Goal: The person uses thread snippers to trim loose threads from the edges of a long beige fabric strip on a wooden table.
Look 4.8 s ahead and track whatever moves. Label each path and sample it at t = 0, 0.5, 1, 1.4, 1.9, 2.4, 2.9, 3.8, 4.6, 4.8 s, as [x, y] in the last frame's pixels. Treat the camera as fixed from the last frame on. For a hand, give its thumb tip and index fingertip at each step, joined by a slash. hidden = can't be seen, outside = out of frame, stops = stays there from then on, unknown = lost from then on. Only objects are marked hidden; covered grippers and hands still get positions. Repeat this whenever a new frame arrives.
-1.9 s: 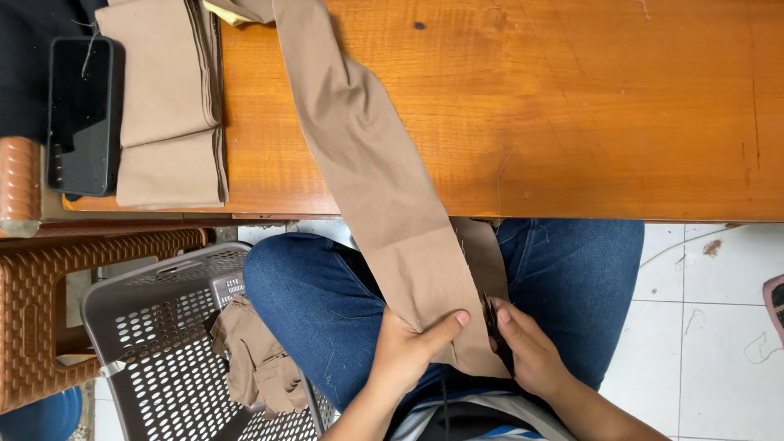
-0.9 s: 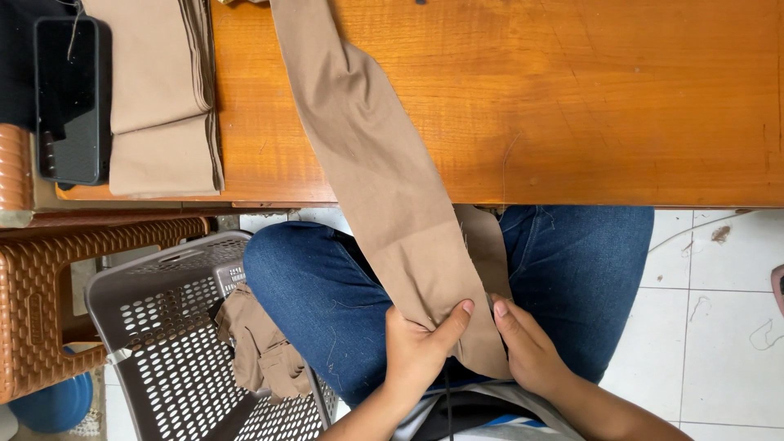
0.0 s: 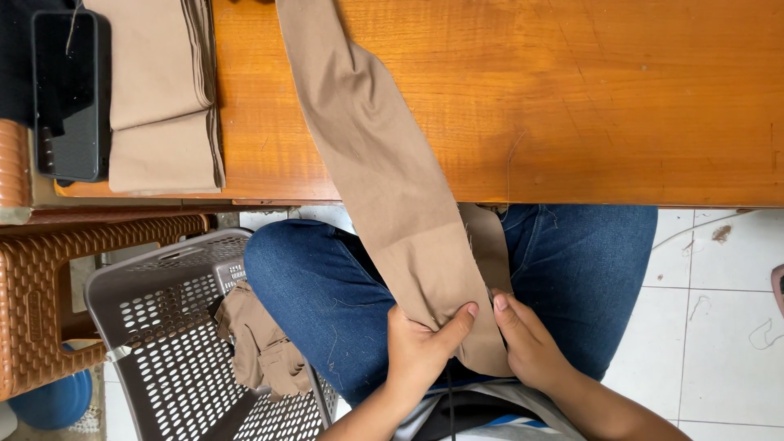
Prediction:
right hand: [497, 297]/[462, 310] [495, 296]/[460, 307] [497, 294]/[464, 313] [497, 292]/[460, 299] [498, 291]/[458, 294] [494, 289]/[454, 297] [490, 290]/[457, 306] [488, 286]/[452, 295] [488, 285]/[452, 287] [486, 284]/[450, 299]

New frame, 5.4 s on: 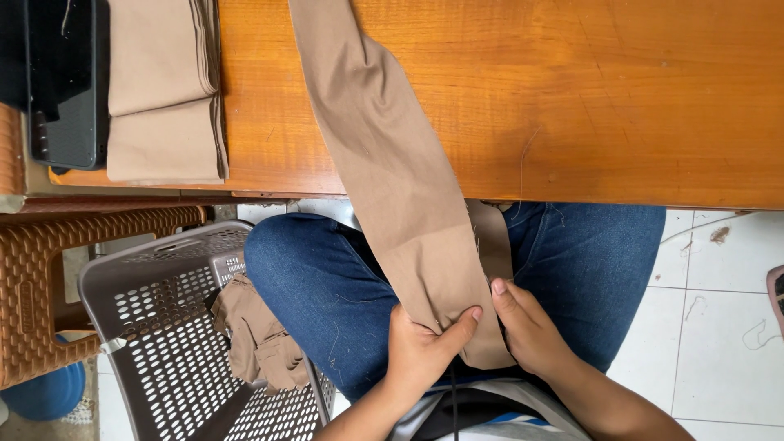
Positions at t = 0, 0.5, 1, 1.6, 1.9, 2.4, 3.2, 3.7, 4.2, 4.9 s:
left hand: [476, 311]/[464, 312] [476, 310]/[467, 307] [476, 311]/[466, 303] [477, 310]/[470, 295] [478, 311]/[466, 310] [477, 312]/[467, 311] [477, 312]/[467, 304] [475, 311]/[463, 315] [476, 312]/[464, 309] [477, 313]/[465, 303]
right hand: [495, 281]/[470, 312] [498, 282]/[456, 286] [495, 281]/[465, 308] [498, 279]/[455, 292] [497, 278]/[453, 288] stops

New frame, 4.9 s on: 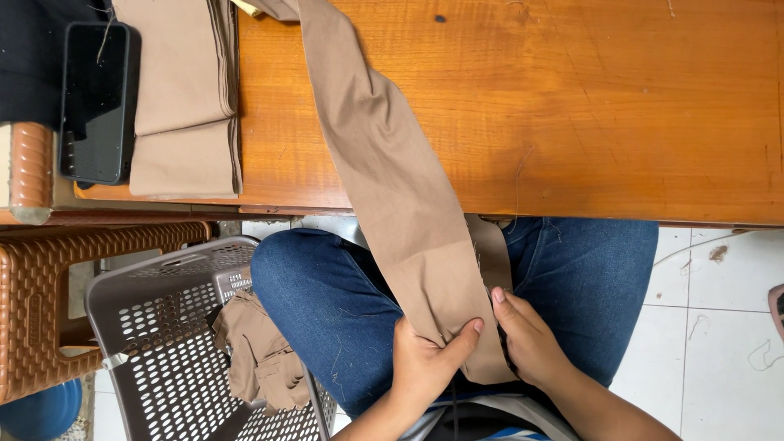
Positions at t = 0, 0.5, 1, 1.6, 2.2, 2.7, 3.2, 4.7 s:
black thread snippers: [500, 330] [498, 329] [498, 328] [503, 322] [505, 327] [513, 320] [513, 318] [500, 327]
left hand: [477, 323]/[466, 313] [477, 322]/[466, 316] [477, 323]/[465, 314] [425, 321]/[446, 286] [478, 315]/[472, 286] [473, 310]/[466, 281] [466, 304]/[457, 273] [473, 310]/[463, 290]
right hand: [495, 288]/[453, 298] [494, 289]/[449, 295] [493, 289]/[451, 297] [478, 327]/[466, 317] [507, 306]/[469, 298] [478, 330]/[496, 336] [480, 321]/[491, 331] [496, 299]/[456, 305]

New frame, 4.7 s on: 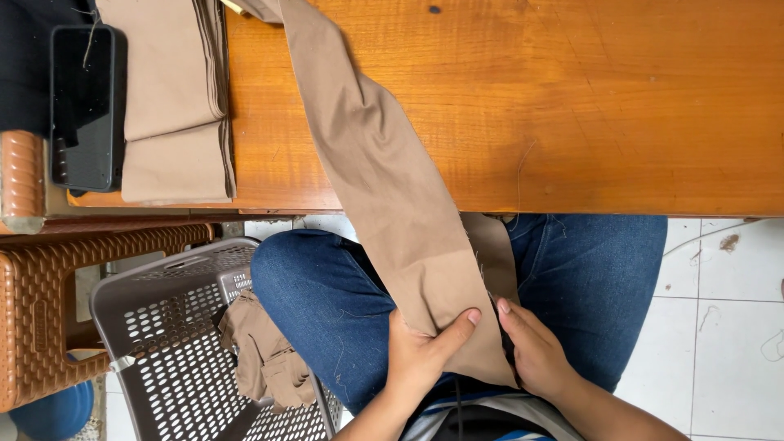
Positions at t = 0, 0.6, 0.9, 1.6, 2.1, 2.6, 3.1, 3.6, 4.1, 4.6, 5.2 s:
right hand: [499, 300]/[457, 306] [497, 299]/[453, 304] [497, 298]/[452, 307] [498, 298]/[457, 301] [497, 293]/[453, 302] [495, 292]/[453, 306] [496, 294]/[459, 314] [497, 291]/[459, 312] stops

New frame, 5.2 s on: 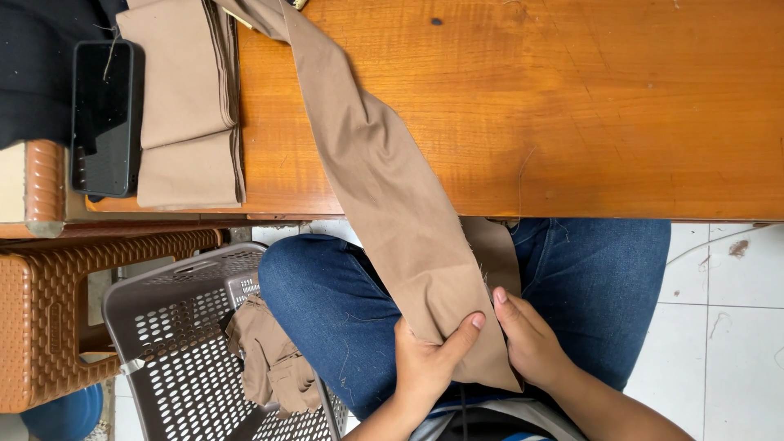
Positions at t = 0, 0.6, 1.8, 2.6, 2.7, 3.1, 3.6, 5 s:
long beige fabric strip: [403, 222] [402, 222] [391, 233] [394, 239] stops
left hand: [477, 317]/[466, 298] [478, 317]/[468, 300] [419, 287]/[418, 258] [471, 306]/[457, 285] [472, 306]/[467, 290] [473, 307]/[458, 283] stops
right hand: [496, 289]/[457, 313] [496, 288]/[455, 306] [477, 334]/[481, 338] [503, 307]/[466, 304] [498, 303]/[461, 310] [492, 302]/[453, 302] [488, 302]/[451, 314] [486, 301]/[457, 324]

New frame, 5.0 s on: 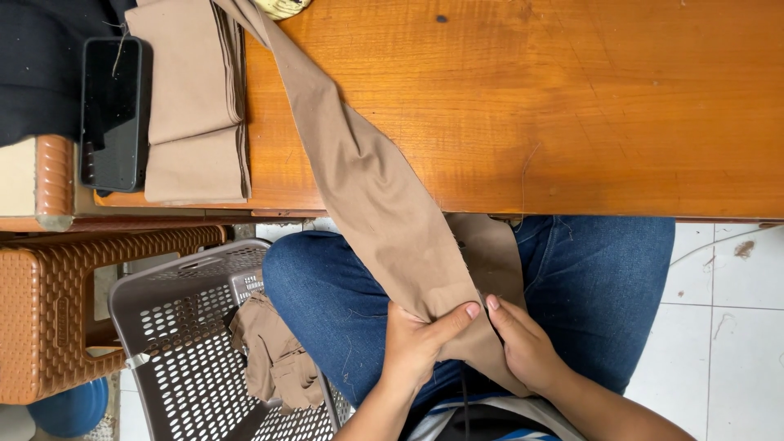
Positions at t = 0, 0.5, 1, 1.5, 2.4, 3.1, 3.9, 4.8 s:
long beige fabric strip: [399, 236] [400, 235] [399, 236] [399, 236] [396, 244] [405, 251] stops
left hand: [475, 305]/[459, 282] [476, 305]/[460, 282] [475, 305]/[459, 281] [477, 305]/[463, 284] [448, 291]/[438, 269] [471, 301]/[462, 283] stops
right hand: [488, 297]/[459, 320] [486, 295]/[450, 314] [489, 298]/[458, 320] [487, 297]/[472, 331] [483, 326]/[499, 337] [498, 295]/[459, 297] [489, 289]/[453, 312] [488, 290]/[468, 322]

